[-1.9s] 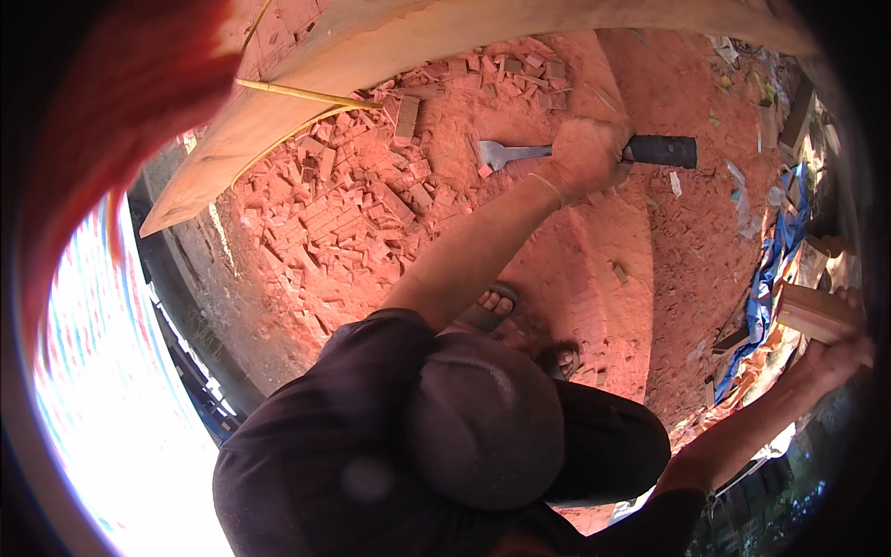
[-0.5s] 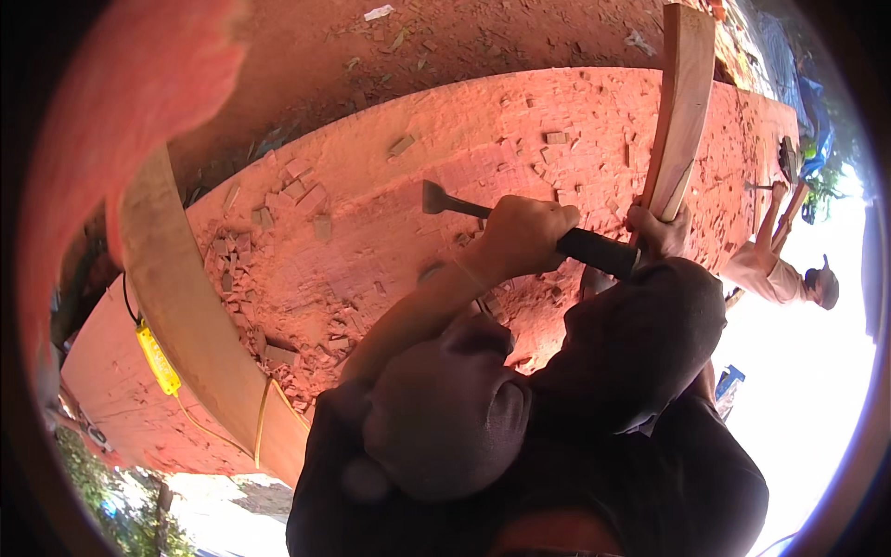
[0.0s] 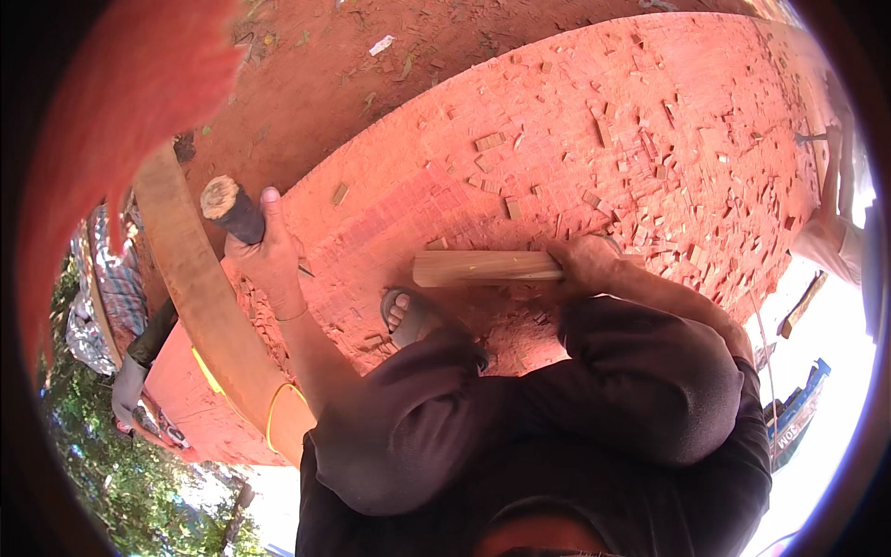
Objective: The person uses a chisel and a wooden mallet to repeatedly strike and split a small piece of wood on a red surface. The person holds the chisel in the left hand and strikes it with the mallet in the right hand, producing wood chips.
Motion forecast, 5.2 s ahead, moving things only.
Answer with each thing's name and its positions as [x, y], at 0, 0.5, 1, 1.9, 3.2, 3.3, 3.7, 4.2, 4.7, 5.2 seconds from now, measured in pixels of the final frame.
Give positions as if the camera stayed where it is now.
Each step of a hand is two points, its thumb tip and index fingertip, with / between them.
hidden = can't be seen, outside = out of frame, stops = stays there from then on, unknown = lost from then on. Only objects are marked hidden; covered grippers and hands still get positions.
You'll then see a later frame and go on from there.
steel chisel with black taped handle: [251, 227] [293, 220] [426, 45] [543, 83] [525, 72] [525, 79] [526, 78] [535, 70] [516, 56] [515, 62]
long wooden club mallet: [529, 267] [608, 126] [665, 111] [715, 187] [708, 54] [656, 82] [718, 67] [717, 73] [670, 31] [673, 40]
left hand: [271, 189]/[272, 205] [331, 176]/[320, 198] [473, 29]/[456, 47] [582, 83]/[567, 68] [552, 68]/[544, 61] [552, 72]/[545, 64] [554, 75]/[544, 67] [568, 74]/[561, 62] [546, 53]/[536, 46] [547, 58]/[538, 50]
right hand: [554, 287]/[556, 259] [628, 175]/[631, 161] [655, 147]/[661, 142] [682, 232]/[677, 226] [680, 80]/[679, 80] [671, 135]/[671, 130] [686, 76]/[687, 82] [705, 124]/[706, 129] [666, 73]/[667, 71] [655, 85]/[656, 84]

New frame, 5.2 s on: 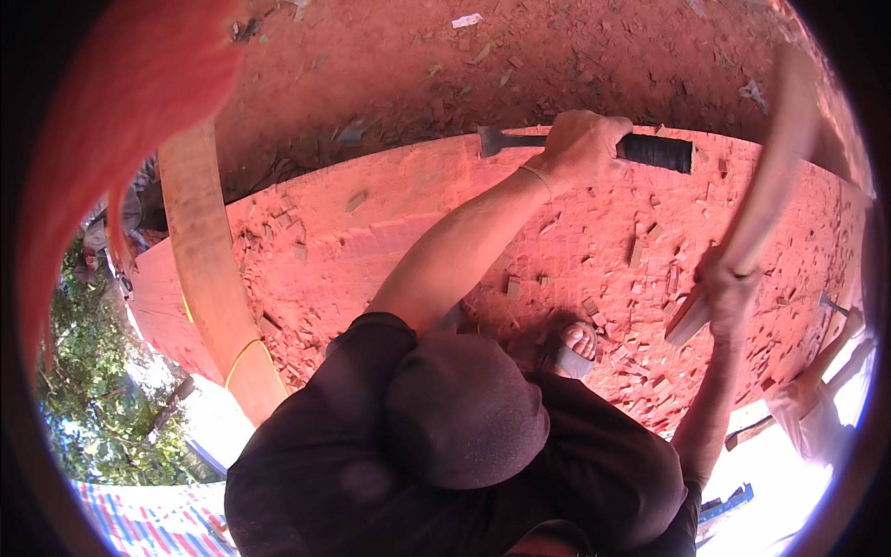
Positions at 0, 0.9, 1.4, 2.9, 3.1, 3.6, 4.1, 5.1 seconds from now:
steel chisel with black taped handle: [586, 145] [571, 133] [570, 134] [559, 180] [564, 201] [559, 198] [557, 193] [542, 201]
long wooden club mallet: [757, 216] [794, 231] [707, 181] [708, 235] [807, 305] [691, 227] [766, 305] [743, 282]
left hand: [621, 157]/[616, 144] [606, 142]/[602, 131] [603, 142]/[594, 131] [592, 185]/[590, 169] [597, 214]/[590, 201] [591, 207]/[582, 197] [591, 205]/[580, 193] [575, 214]/[564, 202]
right hand: [709, 252]/[712, 246] [757, 272]/[756, 271] [695, 255]/[701, 247] [689, 302]/[696, 287] [786, 299]/[778, 296] [663, 310]/[676, 296] [728, 281]/[726, 279] [693, 359]/[703, 351]

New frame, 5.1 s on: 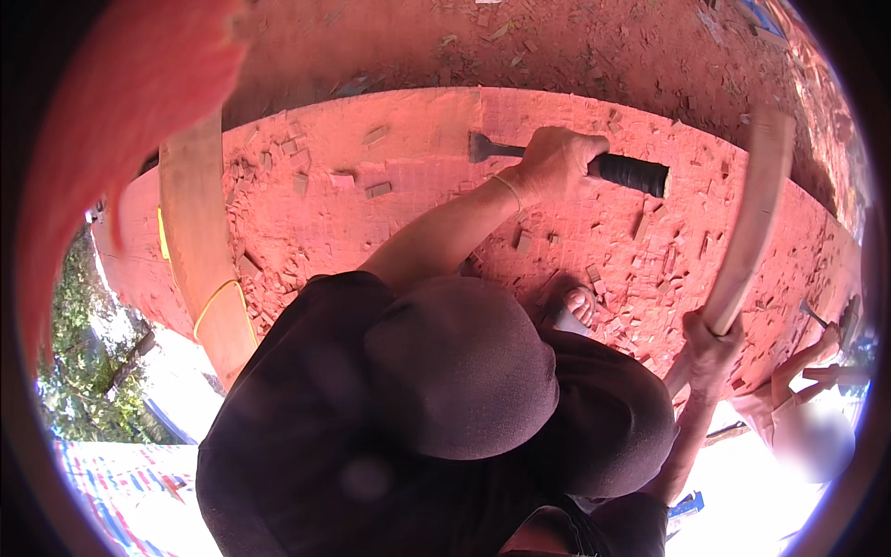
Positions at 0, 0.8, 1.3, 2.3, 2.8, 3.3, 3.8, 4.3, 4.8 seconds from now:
steel chisel with black taped handle: [569, 160] [558, 165] [548, 166] [548, 159] [535, 173] [584, 150] [589, 119] [573, 144] [570, 120]
long wooden club mallet: [741, 265] [813, 392] [680, 232] [816, 360] [756, 273] [817, 385] [835, 374] [788, 255] [727, 224]
left hand: [598, 177]/[590, 165] [588, 178]/[580, 165] [577, 185]/[571, 171] [579, 177]/[573, 164] [563, 188]/[557, 172] [615, 171]/[610, 155] [624, 128]/[616, 115] [608, 162]/[603, 147] [602, 128]/[594, 119]
right hand: [692, 330]/[701, 324] [808, 376]/[801, 367] [640, 288]/[649, 288] [830, 332]/[822, 322] [692, 311]/[696, 311] [818, 368]/[809, 358] [850, 356]/[843, 341] [744, 285]/[742, 287] [691, 287]/[696, 283]

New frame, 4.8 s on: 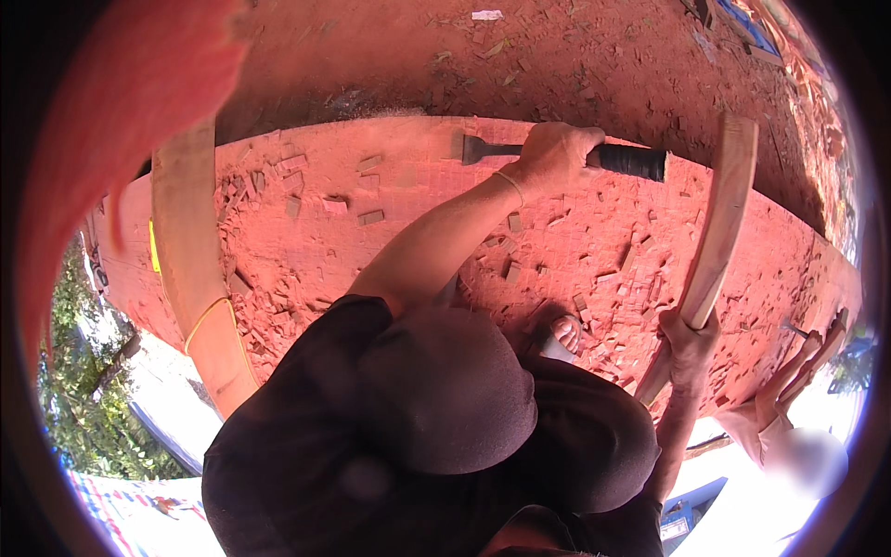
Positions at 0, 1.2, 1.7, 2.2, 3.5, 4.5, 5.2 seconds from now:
steel chisel with black taped handle: [564, 155] [553, 153] [555, 153] [542, 149] [546, 215] [568, 124] [556, 137]
long wooden club mallet: [713, 258] [673, 205] [744, 263] [797, 310] [761, 331] [691, 204] [674, 197]
left hand: [595, 164]/[588, 154] [586, 160]/[580, 152] [589, 162]/[579, 152] [573, 156]/[565, 146] [586, 225]/[577, 213] [609, 133]/[601, 121] [591, 150]/[592, 137]
right hand: [675, 318]/[680, 314] [649, 268]/[660, 266] [698, 247]/[694, 246] [801, 274]/[791, 264] [725, 326]/[719, 322] [668, 255]/[671, 251] [660, 256]/[666, 250]

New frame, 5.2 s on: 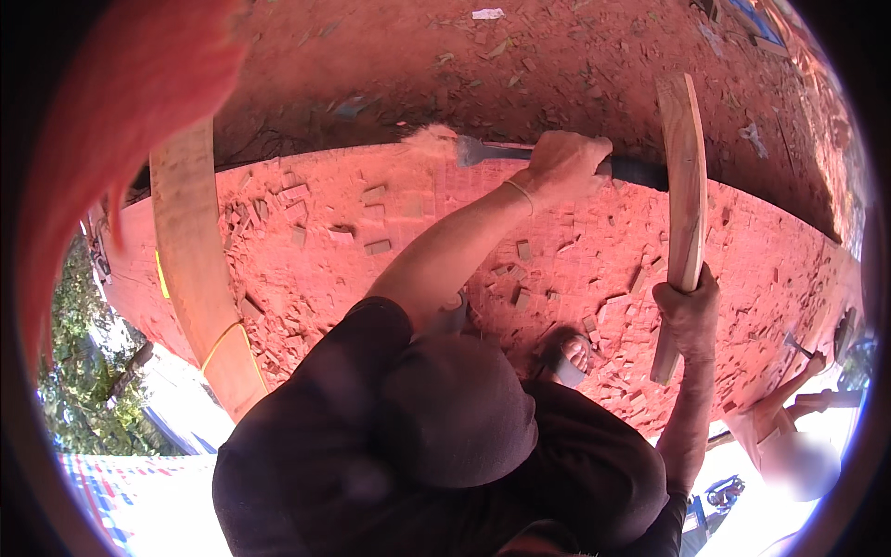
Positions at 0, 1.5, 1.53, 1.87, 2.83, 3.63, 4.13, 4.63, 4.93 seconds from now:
steel chisel with black taped handle: [565, 160] [548, 136] [548, 135] [544, 139] [551, 186] [539, 179] [541, 220] [536, 230] [537, 227]
long wooden club mallet: [686, 226] [743, 244] [768, 252] [670, 227] [814, 379] [667, 275] [759, 363] [761, 370] [795, 433]
left hand: [603, 173]/[603, 159] [583, 135]/[572, 126] [583, 136]/[571, 127] [580, 140]/[571, 126] [581, 193]/[575, 182] [570, 189]/[566, 176] [573, 232]/[565, 220] [568, 242]/[560, 228] [567, 243]/[559, 227]
right hand: [670, 287]/[676, 280] [699, 291]/[703, 288] [718, 283]/[717, 282] [642, 282]/[647, 277] [824, 347]/[817, 326] [630, 333]/[641, 327] [720, 370]/[716, 363] [721, 383]/[717, 373] [809, 415]/[807, 388]

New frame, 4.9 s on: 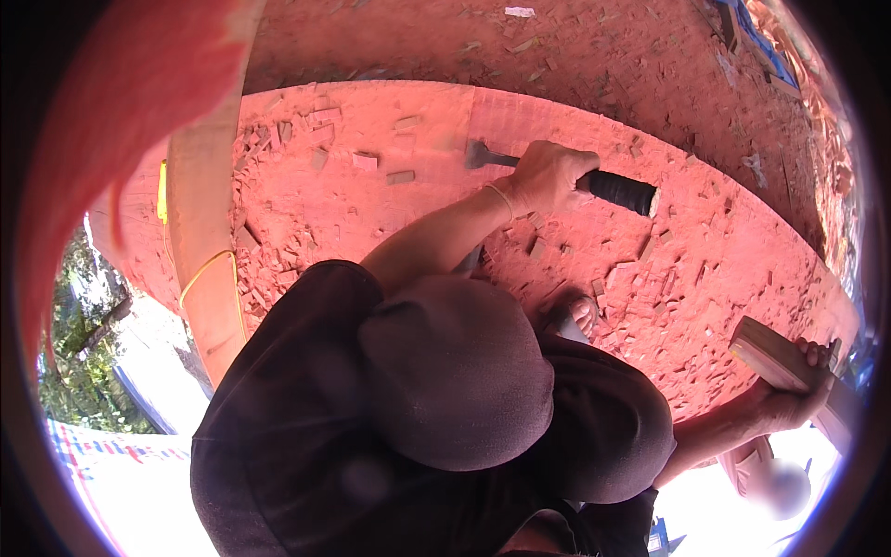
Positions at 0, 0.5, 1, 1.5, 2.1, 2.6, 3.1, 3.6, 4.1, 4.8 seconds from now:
steel chisel with black taped handle: [562, 174] [544, 180] [557, 182] [552, 179] [549, 170] [544, 193] [567, 136] [553, 149] [554, 137] [573, 108]
long wooden club mallet: [809, 383] [777, 356] [797, 384] [775, 360] [780, 363] [730, 306] [758, 338] [677, 235] [789, 295] [766, 314]
left hand: [589, 193]/[583, 175] [572, 203]/[569, 188] [582, 198]/[578, 186] [581, 191]/[572, 180] [576, 185]/[569, 174] [567, 208]/[565, 198] [598, 148]/[590, 139] [586, 155]/[578, 146] [582, 142]/[573, 137] [603, 124]/[597, 112]
right hand: [821, 362]/[816, 338] [744, 346]/[740, 345] [796, 362]/[794, 347] [751, 345]/[749, 331] [777, 336]/[772, 324] [673, 328]/[676, 327] [728, 341]/[719, 340] [650, 283]/[657, 280] [776, 264]/[766, 253] [727, 327]/[721, 330]

